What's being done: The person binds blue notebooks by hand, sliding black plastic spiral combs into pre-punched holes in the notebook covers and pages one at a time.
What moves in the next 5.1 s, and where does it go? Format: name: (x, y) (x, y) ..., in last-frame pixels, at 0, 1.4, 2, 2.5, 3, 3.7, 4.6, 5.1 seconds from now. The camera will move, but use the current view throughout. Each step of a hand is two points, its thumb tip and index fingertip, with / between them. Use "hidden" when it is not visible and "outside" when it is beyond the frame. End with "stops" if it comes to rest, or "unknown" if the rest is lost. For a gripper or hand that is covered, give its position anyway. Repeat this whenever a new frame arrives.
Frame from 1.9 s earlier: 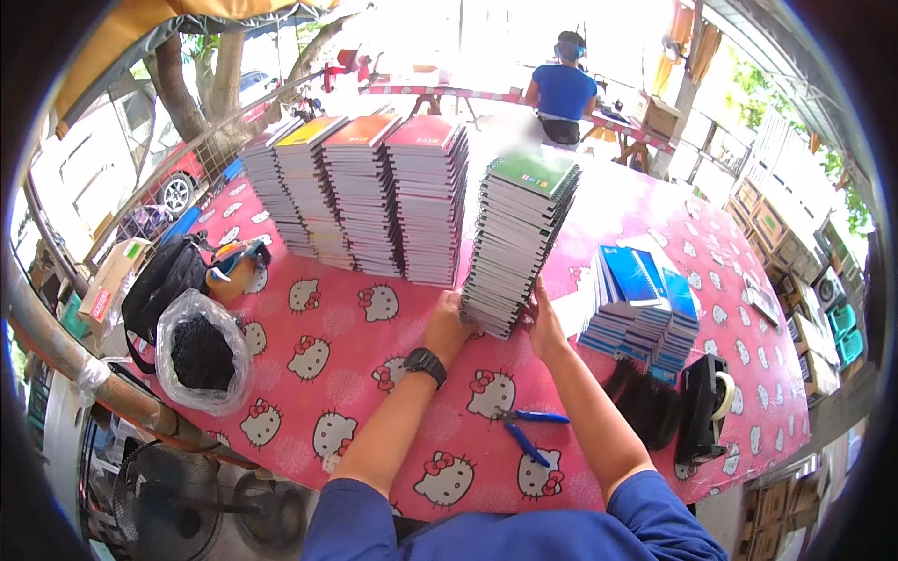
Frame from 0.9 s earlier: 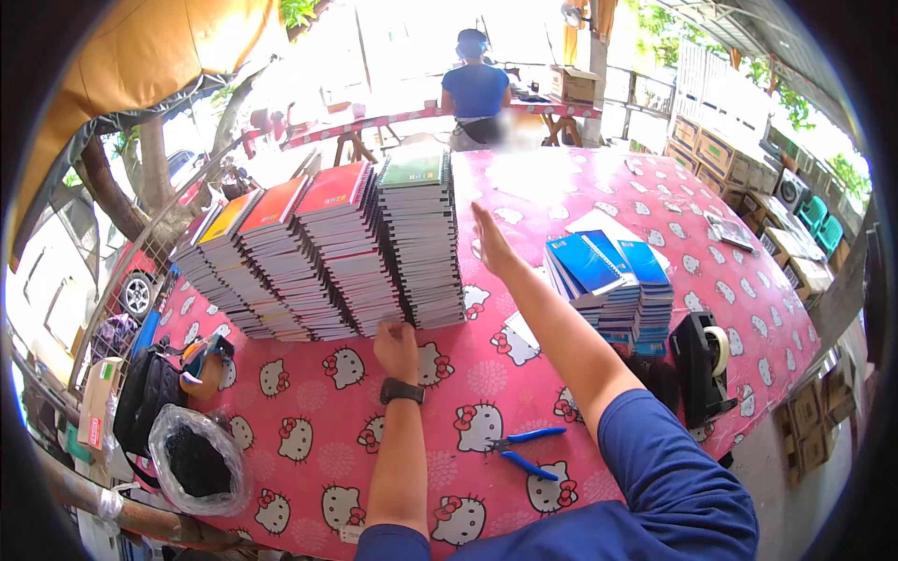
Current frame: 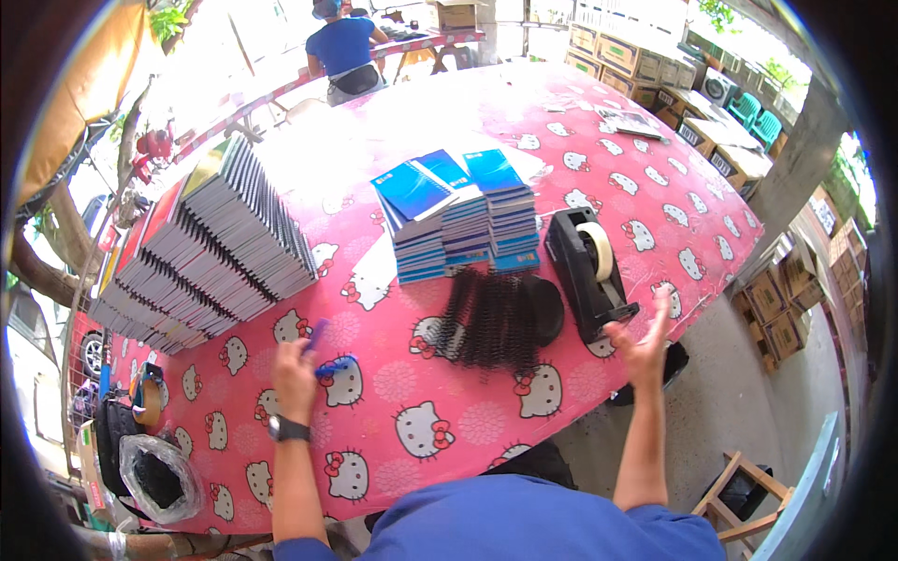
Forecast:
blue-handled pliers: (321, 353) (269, 343) stops
bunch of unbound blue notebooks: (413, 196) (374, 222) (376, 261) (389, 227) (382, 221) (350, 278) (332, 390) (314, 385)
left hand: (313, 355)/(307, 345) (349, 207)/(350, 213) (344, 261)/(349, 250) (358, 216)/(356, 225) (350, 210)/(346, 217) (312, 284)/(325, 268) (335, 397)/(283, 346) (290, 365)/(262, 322)
right hand: (608, 325)/(664, 287) (555, 279)/(565, 258) (429, 242)/(440, 232) (429, 254)/(443, 229) (409, 290)/(423, 243) (400, 264)/(393, 265) (305, 364)/(319, 334) (362, 385)/(321, 319)

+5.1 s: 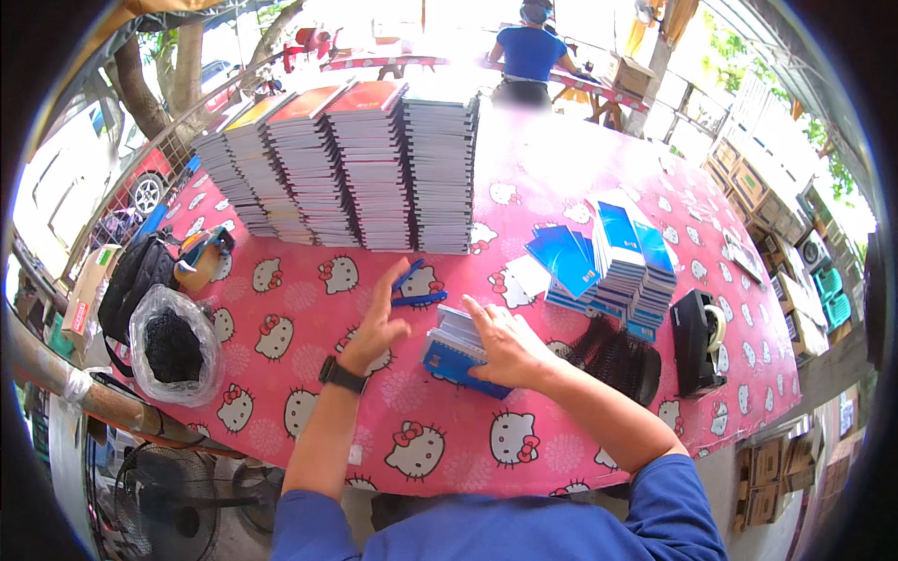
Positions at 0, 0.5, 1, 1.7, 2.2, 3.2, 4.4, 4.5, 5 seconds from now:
bunch of unbound blue notebooks: (467, 353) (440, 267) (451, 259) (453, 244) stops
bunch of unbound blue notebooks: (565, 266) (565, 266) (565, 266) (565, 266) (566, 267) (559, 269) (451, 282) (451, 285) (444, 293)
left hand: (419, 320)/(408, 265) (405, 282)/(367, 236) (440, 299)/(402, 240) (476, 280)/(464, 229) (551, 233)/(538, 262) (550, 275)/(541, 228) (436, 311)/(389, 239) (436, 313)/(390, 242) (443, 321)/(401, 257)
right hand: (475, 373)/(471, 295) (441, 267)/(468, 198) (451, 271)/(480, 232) (501, 270)/(518, 241) (651, 323)/(654, 311) (621, 328)/(623, 318) (463, 301)/(498, 234) (467, 300)/(502, 237) (426, 260)/(457, 215)

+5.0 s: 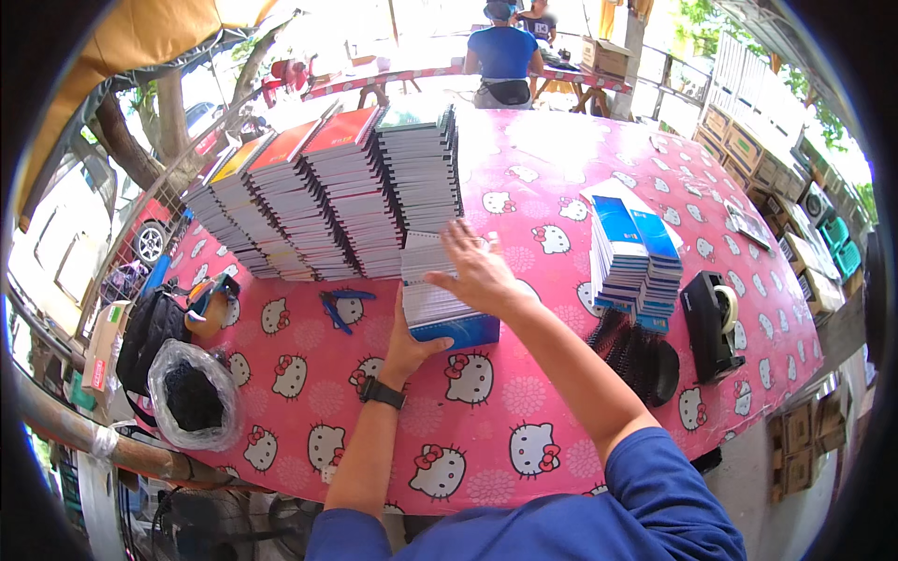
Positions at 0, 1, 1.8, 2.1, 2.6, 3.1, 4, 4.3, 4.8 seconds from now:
small blue notebook: hidden (434, 290) (460, 391) (478, 374) (454, 344) (499, 377) (543, 387) (502, 393) (504, 386)
bundle of black spiral coils: (626, 356) (626, 356) (626, 356) (626, 356) (626, 356) (621, 384) (608, 337) stops
left hand: (453, 341)/(404, 282) (447, 329)/(403, 287) (449, 398)/(429, 371) (462, 382)/(468, 356) (447, 343)/(456, 324) (494, 373)/(510, 352) (542, 393)/(554, 375) (487, 406)/(467, 368) (497, 392)/(513, 375)
right hand: (429, 284)/(453, 234) (427, 305)/(428, 274) (491, 362)/(490, 355) (502, 341)/(501, 338) (470, 327)/(474, 322) (610, 376)/(626, 351) (565, 385)/(565, 353) (524, 394)/(527, 385) (561, 357)/(566, 346)

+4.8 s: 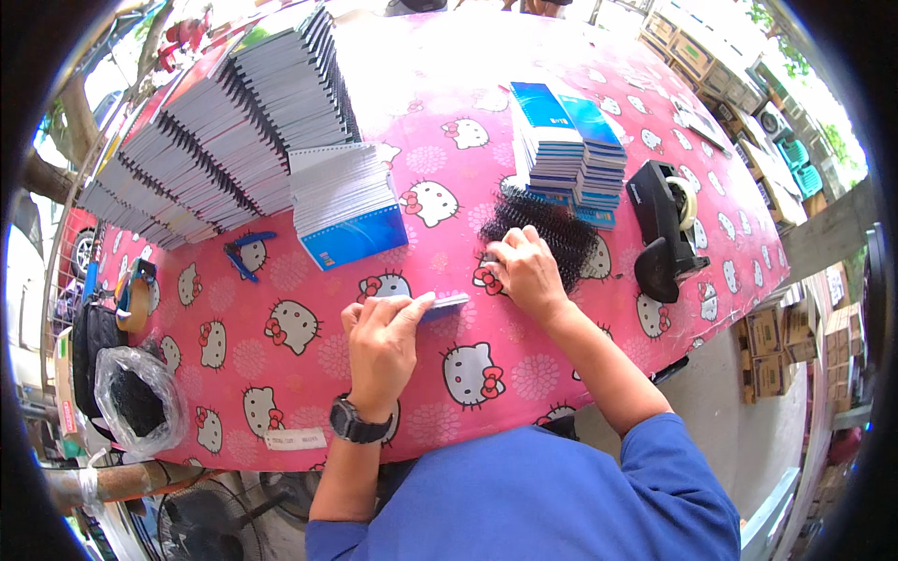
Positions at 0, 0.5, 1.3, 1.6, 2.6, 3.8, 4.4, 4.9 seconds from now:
small blue notebook: (421, 309) (423, 313) (421, 315) (402, 321) (419, 321) (412, 319) (416, 331) (432, 355)
curved black rubber tool: (657, 271) (657, 271) (657, 271) (657, 271) (657, 271) (657, 271) (656, 282) (460, 319)
black spiral coil: (494, 261) (498, 289) (485, 303) (480, 308) (448, 315) (434, 306) (482, 324) (478, 365)
left hand: (414, 317)/(429, 295) (431, 315)/(429, 298) (429, 315)/(428, 302) (451, 320)/(445, 301) (448, 322)/(427, 287) (416, 323)/(395, 314) (406, 334)/(387, 323) (416, 361)/(400, 340)
right hand: (489, 264)/(494, 250) (485, 300)/(470, 287) (482, 312)/(464, 298) (478, 305)/(460, 278) (452, 356)/(437, 271) (430, 375)/(421, 278) (658, 277)/(654, 247) (496, 314)/(481, 296)

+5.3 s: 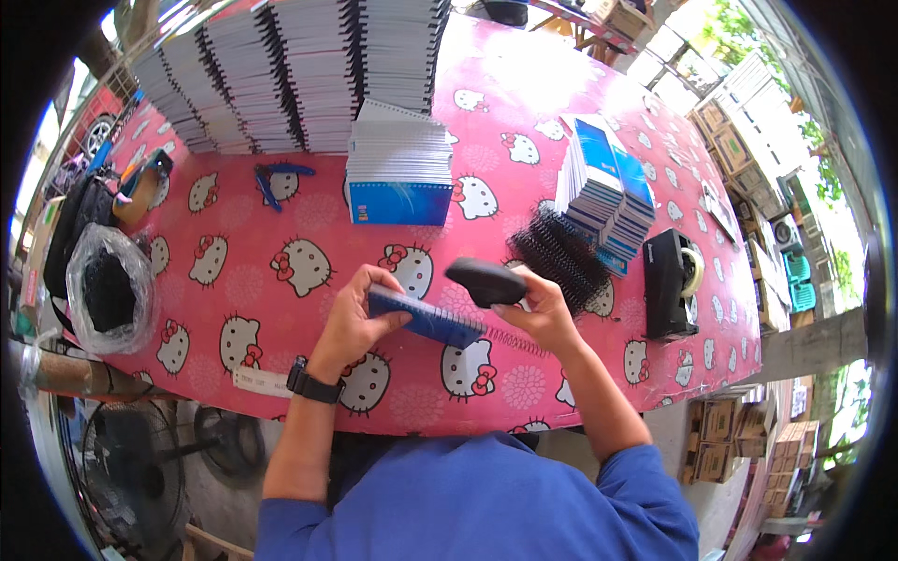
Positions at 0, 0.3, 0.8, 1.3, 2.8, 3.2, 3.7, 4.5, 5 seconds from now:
small blue notebook: (425, 318) (419, 328) (438, 330) (445, 325) (234, 301) stops
curved black rubber tool: (487, 282) (469, 332) (448, 290) (458, 252) (476, 251) stops
black spiral coil: (485, 331) (476, 360) (465, 335) (453, 319) (214, 291) stops
black spiral coil: hidden hidden hidden hidden hidden hidden (509, 274) (476, 291) (481, 305)
left hand: (415, 322)/(395, 291) (427, 337)/(405, 305) (430, 335)/(411, 307) (431, 326)/(412, 298) (366, 298)/(365, 253) (409, 321)/(432, 302) (420, 305)/(432, 289) (425, 307)/(434, 290) (427, 310)/(437, 296)
right hand: (492, 314)/(484, 291) (487, 339)/(475, 319) (479, 308)/(456, 291) (485, 276)/(464, 248) (414, 284)/(413, 275) (531, 260)/(539, 248) (505, 273)/(517, 248) (466, 289)/(464, 264) (474, 312)/(467, 297)

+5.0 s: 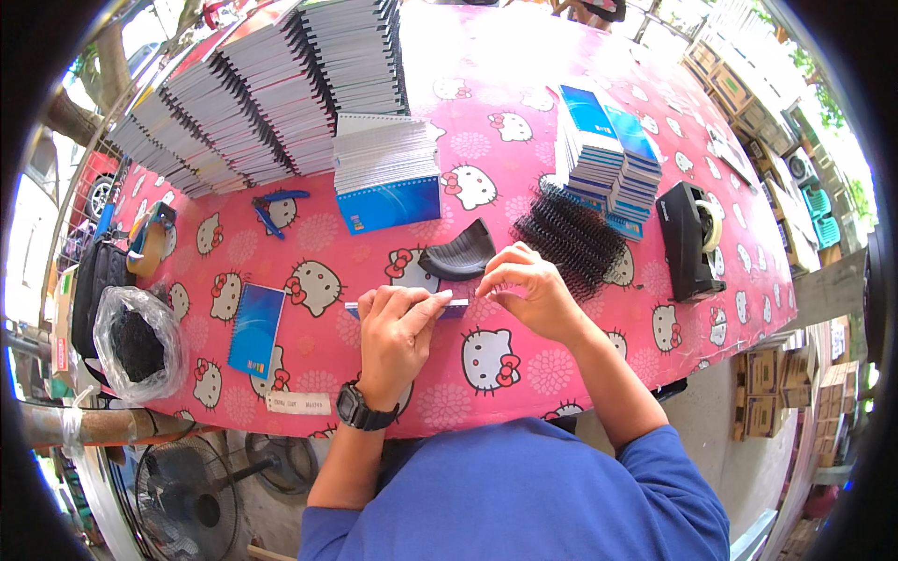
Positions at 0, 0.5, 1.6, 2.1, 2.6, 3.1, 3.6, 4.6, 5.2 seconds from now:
small blue notebook: (411, 309) (410, 310) (414, 313) (416, 315) (407, 323) (415, 331) (435, 328) (440, 323) (432, 320)
curved black rubber tool: (459, 252) (459, 252) (459, 252) (459, 252) (456, 255) (473, 319) (467, 296) (437, 288) (449, 259)
black spiral coil: (494, 296) (486, 300) (494, 311) (487, 308) (490, 333) (500, 344) (518, 340) (466, 325) (418, 305)
left hand: (440, 310)/(447, 295) (439, 313)/(446, 298) (445, 314)/(451, 302) (457, 321)/(452, 298) (464, 336)/(456, 319) (441, 344)/(430, 330) (446, 340)/(423, 308) (441, 330)/(400, 310) (447, 313)/(420, 304)
right hand: (489, 304)/(478, 290) (490, 300)/(473, 294) (482, 309)/(482, 300) (476, 313)/(463, 284) (440, 286)/(455, 232) (499, 314)/(482, 308) (493, 302)/(478, 292) (463, 307)/(444, 291) (426, 323)/(422, 291)

